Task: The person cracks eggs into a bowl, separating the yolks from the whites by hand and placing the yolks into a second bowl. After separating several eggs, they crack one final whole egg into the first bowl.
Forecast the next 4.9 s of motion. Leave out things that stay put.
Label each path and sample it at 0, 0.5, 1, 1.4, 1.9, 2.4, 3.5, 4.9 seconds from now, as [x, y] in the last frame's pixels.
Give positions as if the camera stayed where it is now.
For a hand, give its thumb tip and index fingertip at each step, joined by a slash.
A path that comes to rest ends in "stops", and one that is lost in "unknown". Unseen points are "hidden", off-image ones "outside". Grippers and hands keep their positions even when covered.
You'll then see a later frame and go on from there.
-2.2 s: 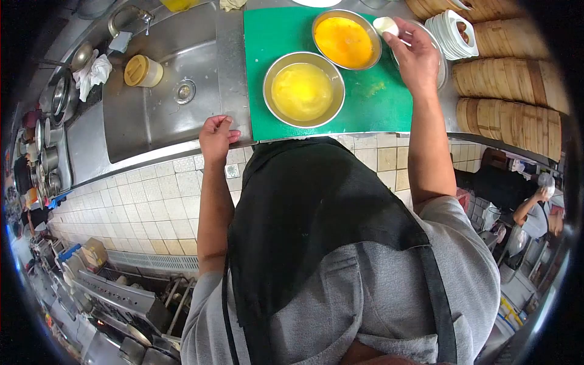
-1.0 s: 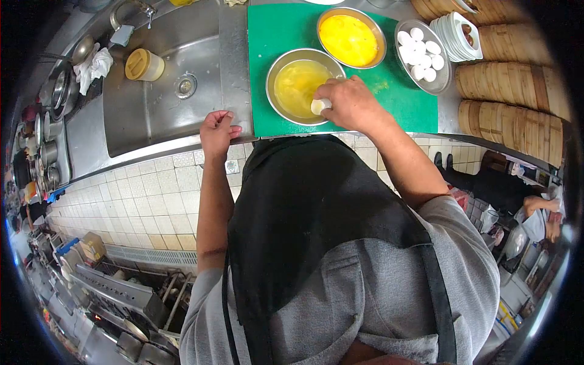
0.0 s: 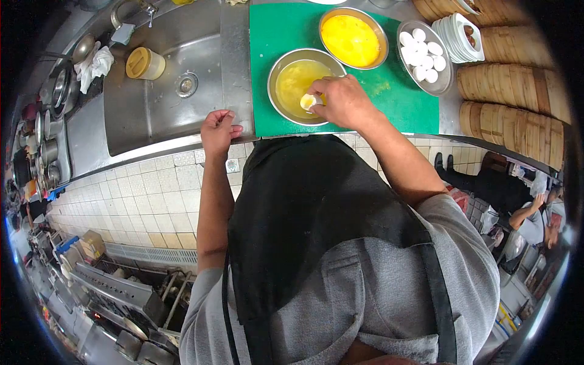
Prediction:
white eggshell half: [309, 102] [302, 96] [294, 93] [292, 90] [297, 80] [296, 78] [403, 24] [395, 90]
left hand: [231, 112]/[229, 112] [231, 112]/[228, 112] [231, 112]/[230, 113] [231, 112]/[229, 113] [231, 112]/[229, 112] [231, 112]/[229, 112] [231, 112]/[229, 113] [267, 79]/[263, 76]
right hand: [317, 106]/[313, 95] [308, 102]/[308, 87] [299, 99]/[301, 83] [296, 97]/[300, 82] [299, 88]/[305, 74] [299, 86]/[305, 72] [402, 32]/[403, 13] [417, 69]/[422, 55]

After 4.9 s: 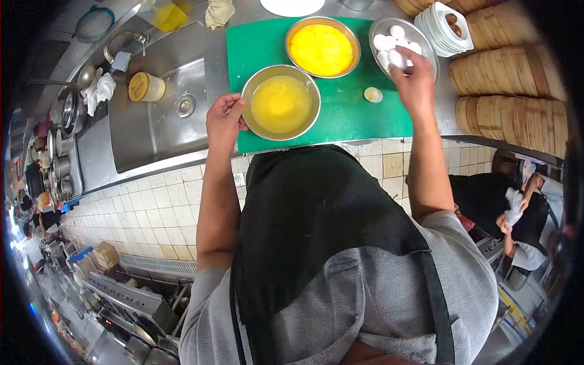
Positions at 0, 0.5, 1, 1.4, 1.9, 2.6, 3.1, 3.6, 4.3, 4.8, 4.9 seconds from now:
white egg: [396, 59] [321, 86] [297, 92] [284, 95] [284, 96] [282, 84] [285, 91] [343, 95] hidden hidden hidden
left hand: [242, 99]/[240, 97] [242, 100]/[240, 96] [264, 100]/[262, 79] [281, 103]/[282, 85] [280, 103]/[278, 89] [260, 100]/[260, 80] [272, 103]/[264, 81] [283, 110]/[277, 83] [238, 114]/[226, 95] [233, 117]/[223, 100] [233, 117]/[223, 101]
right hand: [393, 69]/[397, 52] [324, 102]/[320, 81] [303, 91]/[299, 85] [288, 89]/[287, 87] [285, 104]/[285, 87] [293, 95]/[281, 82] [297, 90]/[294, 77] [338, 100]/[342, 82] [401, 71]/[408, 61] [399, 65]/[405, 58] [395, 62]/[401, 57]

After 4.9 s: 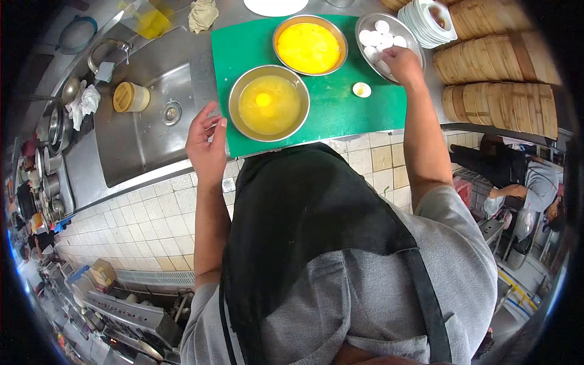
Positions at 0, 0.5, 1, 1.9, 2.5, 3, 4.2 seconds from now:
white egg: hidden [379, 50] [305, 88] [304, 93] [275, 96] stops
left hand: [224, 121]/[212, 105] [225, 119]/[216, 104] [235, 113]/[228, 100] [235, 116]/[228, 102] [269, 104]/[271, 84] [271, 104]/[267, 92] [273, 106]/[268, 92]
right hand: [381, 56]/[386, 51] [374, 51]/[384, 47] [312, 99]/[307, 77] [308, 105]/[298, 82] [278, 85]/[275, 89] [275, 102]/[272, 89] [277, 107]/[273, 92]

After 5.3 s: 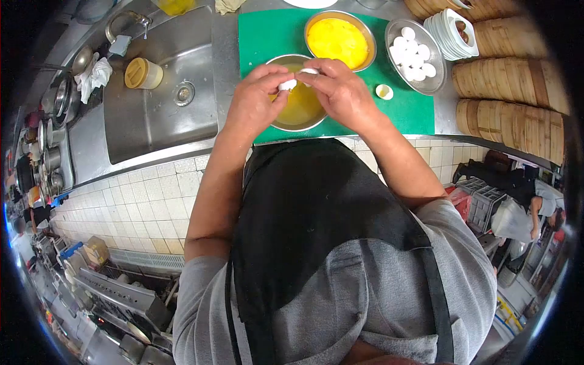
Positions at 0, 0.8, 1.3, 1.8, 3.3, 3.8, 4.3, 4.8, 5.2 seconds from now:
white eggshell half: [384, 92] [384, 92] [384, 92] [384, 92] [384, 92] [384, 92] [333, 90] [301, 97] [299, 97]
white egg: [301, 78] [317, 54] [384, 38] hidden hidden hidden hidden hidden hidden
left hand: [286, 90]/[293, 74] [296, 70]/[299, 47] [308, 60]/[306, 26] [236, 93]/[230, 80] [232, 100]/[230, 89] [233, 99]/[230, 89] [229, 104]/[227, 95] [221, 120]/[219, 110] [222, 119]/[221, 110]
right hand: [318, 87]/[300, 75] [329, 68]/[329, 43] [385, 42]/[388, 30] [411, 56]/[419, 47] [396, 86]/[396, 74] [388, 101]/[389, 82] [338, 98]/[342, 75] [302, 103]/[311, 90] [301, 102]/[308, 90]

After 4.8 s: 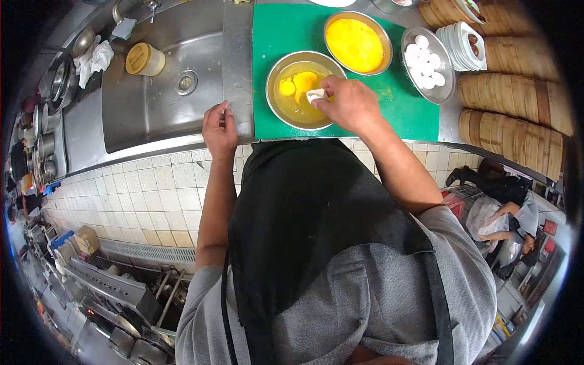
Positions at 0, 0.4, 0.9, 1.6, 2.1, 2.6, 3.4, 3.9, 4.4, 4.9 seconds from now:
white eggshell half: [317, 96] [315, 95] [313, 93] [309, 91] [309, 88] [315, 82] [390, 44] [310, 105] [304, 108] [304, 103]
right hand: [318, 102]/[327, 89] [316, 100]/[323, 89] [314, 98]/[320, 86] [310, 97]/[316, 86] [313, 95]/[315, 82] [318, 95]/[324, 76] [386, 51]/[387, 33] [312, 110]/[321, 99] [306, 112]/[315, 103] [305, 109]/[315, 98]

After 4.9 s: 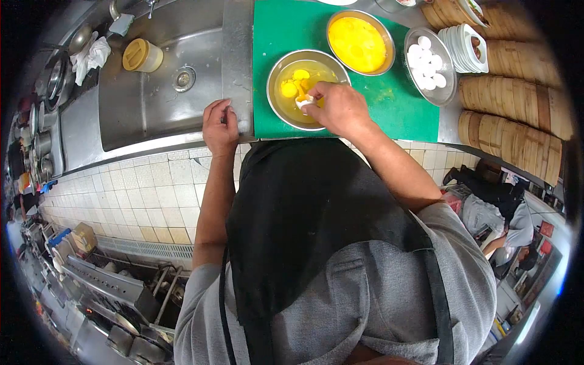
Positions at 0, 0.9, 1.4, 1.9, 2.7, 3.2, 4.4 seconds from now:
white eggshell half: [305, 102] [306, 88] [306, 86] [303, 83] [384, 46] [322, 86] [304, 96]
right hand: [307, 109]/[316, 98] [307, 96]/[316, 84] [307, 92]/[315, 79] [306, 90]/[314, 77] [388, 46]/[390, 31] [331, 93]/[325, 74] [311, 100]/[303, 85]

